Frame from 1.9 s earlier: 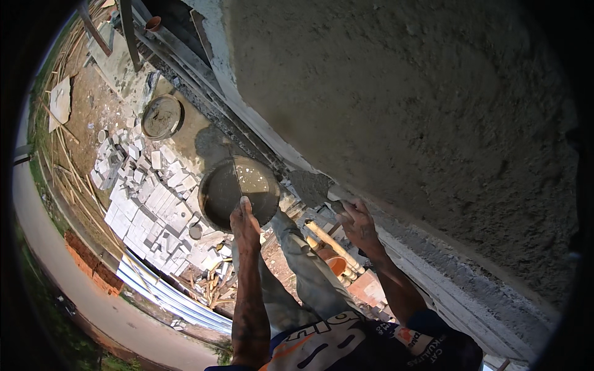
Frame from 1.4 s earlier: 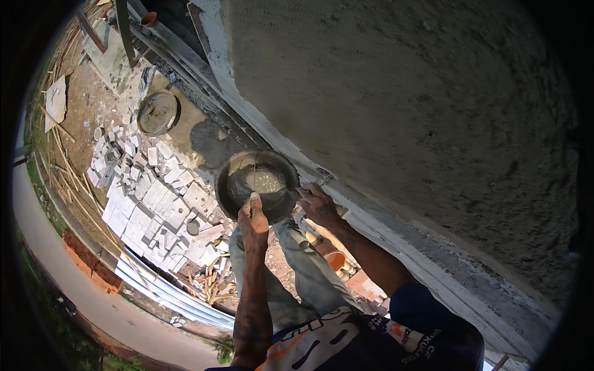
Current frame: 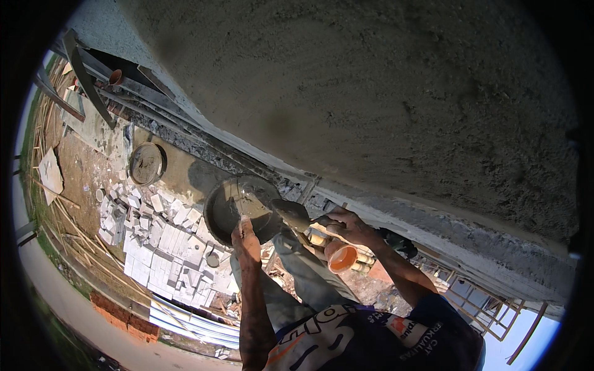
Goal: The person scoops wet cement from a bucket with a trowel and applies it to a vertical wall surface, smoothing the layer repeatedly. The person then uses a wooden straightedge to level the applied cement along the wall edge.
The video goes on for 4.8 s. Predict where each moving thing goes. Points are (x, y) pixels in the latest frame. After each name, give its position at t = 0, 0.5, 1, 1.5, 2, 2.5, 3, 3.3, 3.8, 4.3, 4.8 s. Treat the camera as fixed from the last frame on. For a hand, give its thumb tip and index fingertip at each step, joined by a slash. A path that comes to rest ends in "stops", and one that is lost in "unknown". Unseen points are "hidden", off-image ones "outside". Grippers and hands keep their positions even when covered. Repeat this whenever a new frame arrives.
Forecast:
black cement bucket with wire handle: (243, 211) (245, 215) (262, 215) (252, 220) (273, 225) (237, 230) (250, 236) (245, 233) (220, 240) (238, 235) (210, 244)
trowel with wooden handle: (300, 219) (308, 216) (286, 214) (383, 218) (282, 209) (360, 191) (256, 208) (281, 228) (312, 201) (254, 217) (342, 149)
left hand: (240, 218)/(248, 232) (248, 219)/(255, 234) (249, 220)/(260, 228) (251, 219)/(258, 228) (262, 228)/(269, 240) (232, 229)/(245, 234) (237, 242)/(253, 252) (224, 241)/(244, 247) (219, 236)/(233, 249) (221, 240)/(240, 249) (213, 240)/(227, 247)
right hand: (331, 231)/(326, 219) (338, 233)/(333, 219) (312, 230)/(307, 214) (407, 244)/(406, 230) (299, 225)/(294, 211) (386, 215)/(384, 203) (276, 229)/(271, 217) (312, 240)/(305, 220) (353, 226)/(349, 205) (282, 226)/(276, 213) (378, 189)/(376, 166)

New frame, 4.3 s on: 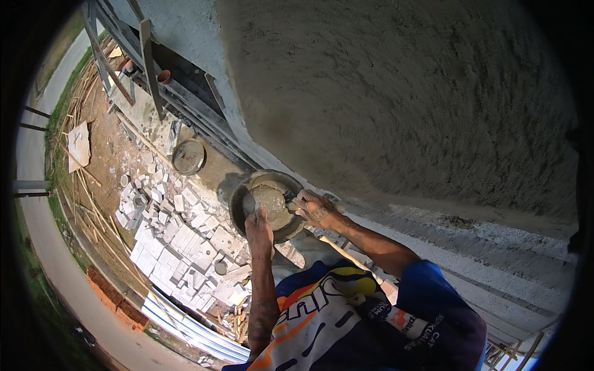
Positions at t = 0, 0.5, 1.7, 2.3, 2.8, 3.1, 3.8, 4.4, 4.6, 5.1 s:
black cement bucket with wire handle: (268, 206) (243, 213) (227, 224) (260, 211) (250, 214) (255, 212) (266, 201) (268, 197) (272, 192) (257, 192)
trowel with wooden handle: (280, 202) (348, 153) (329, 141) (277, 202) (380, 172) (304, 199) (343, 197) (279, 198) (278, 198) (339, 218)
left hand: (255, 205)/(267, 218) (247, 208)/(255, 220) (229, 216)/(241, 227) (245, 210)/(256, 214) (249, 207)/(256, 223) (252, 207)/(260, 225) (253, 196)/(266, 207) (264, 196)/(272, 215) (266, 189)/(269, 210) (251, 186)/(260, 196)
right hand: (300, 212)/(297, 203) (367, 178)/(370, 168) (353, 174)/(354, 155) (300, 215)/(297, 201) (396, 201)/(397, 191) (331, 215)/(330, 203) (369, 214)/(367, 211) (289, 214)/(289, 206) (292, 219)/(290, 204) (369, 232)/(367, 219)

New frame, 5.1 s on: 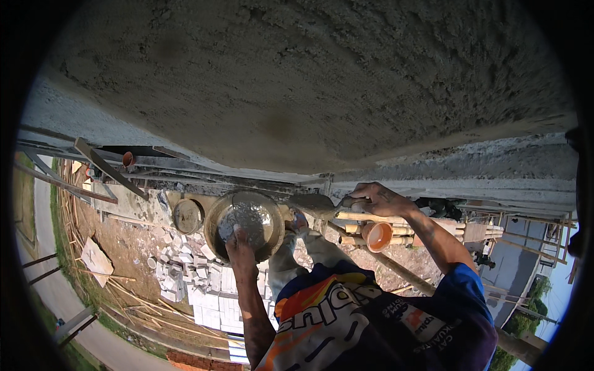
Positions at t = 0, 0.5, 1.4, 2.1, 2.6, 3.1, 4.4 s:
black cement bucket with wire handle: (244, 227) (273, 222) (257, 224) (301, 212) (281, 217) (270, 229) (249, 254)
trowel with wooden handle: (324, 209) (312, 209) (351, 189) (306, 202) (341, 225) (370, 184) (349, 168)
left hand: (235, 227)/(249, 228) (263, 222)/(274, 226) (247, 225)/(256, 226) (291, 213)/(298, 224) (270, 219)/(277, 226) (264, 227)/(265, 229) (233, 247)/(253, 260)
right hand: (357, 206)/(351, 194) (340, 215)/(331, 201) (379, 193)/(375, 181) (318, 212)/(311, 203) (376, 220)/(366, 205) (408, 200)/(403, 183) (399, 188)/(397, 169)

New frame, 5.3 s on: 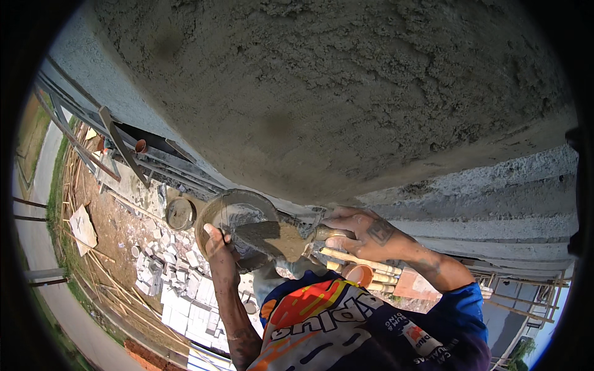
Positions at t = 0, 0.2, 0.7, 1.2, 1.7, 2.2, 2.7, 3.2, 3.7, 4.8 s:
black cement bucket with wire handle: (238, 229) (230, 235) (250, 234) (259, 230) (234, 237) (265, 232) (235, 241) (227, 246) (229, 244) (213, 246)
trowel with wooden handle: (290, 240) (329, 201) (286, 231) (292, 235) (403, 177) (279, 230) (315, 233) (279, 230) (258, 241) (245, 231)
left hand: (206, 224)/(225, 243) (206, 225)/(226, 246) (229, 225)/(245, 245) (214, 222)/(238, 235) (211, 227)/(230, 242) (245, 228)/(261, 239) (217, 232)/(238, 245) (211, 237)/(232, 247) (193, 240)/(219, 251) (193, 242)/(217, 248)
right hand: (333, 243)/(325, 224) (366, 212)/(367, 199) (312, 237)/(302, 223) (324, 241)/(317, 225) (434, 213)/(435, 196) (292, 240)/(286, 229) (351, 230)/(350, 219) (319, 238)/(311, 223) (282, 242)/(273, 230) (259, 237)/(250, 227)

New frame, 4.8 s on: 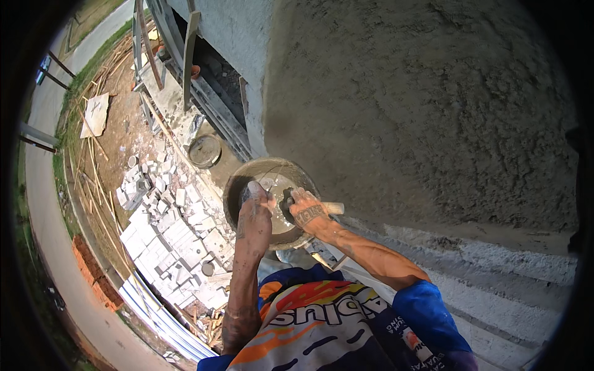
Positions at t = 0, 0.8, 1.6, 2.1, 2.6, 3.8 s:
black cement bucket with wire handle: (272, 202) (221, 206) (247, 204) (218, 213) (248, 207) (220, 210)
trowel with wooden handle: (287, 203) (394, 116) (285, 208) (411, 146) (266, 200) (251, 202)
left hand: (257, 187)/(270, 206) (210, 189)/(227, 210) (205, 193)/(235, 210) (199, 199)/(221, 214) (224, 196)/(247, 212) (210, 206)/(232, 219)
right hand: (298, 215)/(294, 202) (405, 163)/(407, 150) (317, 219)/(316, 201) (428, 186)/(431, 174) (277, 212)/(272, 202) (265, 208)/(258, 198)

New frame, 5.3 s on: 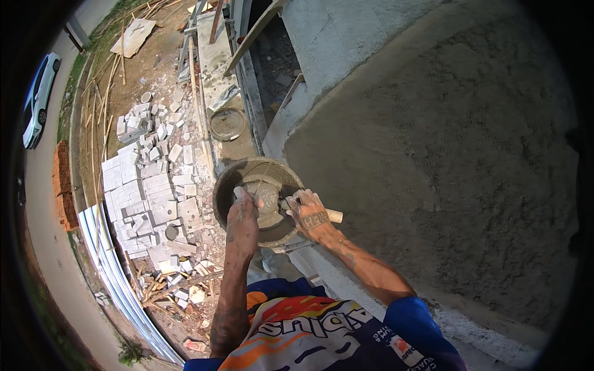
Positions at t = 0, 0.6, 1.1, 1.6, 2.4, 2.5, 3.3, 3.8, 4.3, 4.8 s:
black cement bucket with wire handle: (259, 201) (208, 203) (246, 198) (234, 194) (242, 194) (247, 193) (206, 200) (239, 199) (234, 193) (207, 194)
trowel with wooden handle: (276, 201) (381, 151) (264, 202) (288, 182) (257, 200) (260, 199) (417, 134) (258, 196) (289, 182) (365, 152)
left hand: (237, 189)/(257, 210) (183, 196)/(204, 208) (233, 195)/(249, 212) (199, 192)/(222, 206) (227, 196)/(240, 211) (235, 196)/(247, 211) (189, 197)/(208, 208) (228, 198)/(242, 209) (182, 183)/(213, 195) (189, 182)/(209, 195)
right hand: (293, 215)/(288, 201) (378, 171)/(377, 170) (276, 213)/(274, 201) (318, 195)/(315, 188) (270, 211)/(265, 198) (269, 211)/(264, 198) (409, 161)/(409, 156) (271, 206)/(272, 199) (317, 201)/(311, 194) (380, 187)/(387, 175)

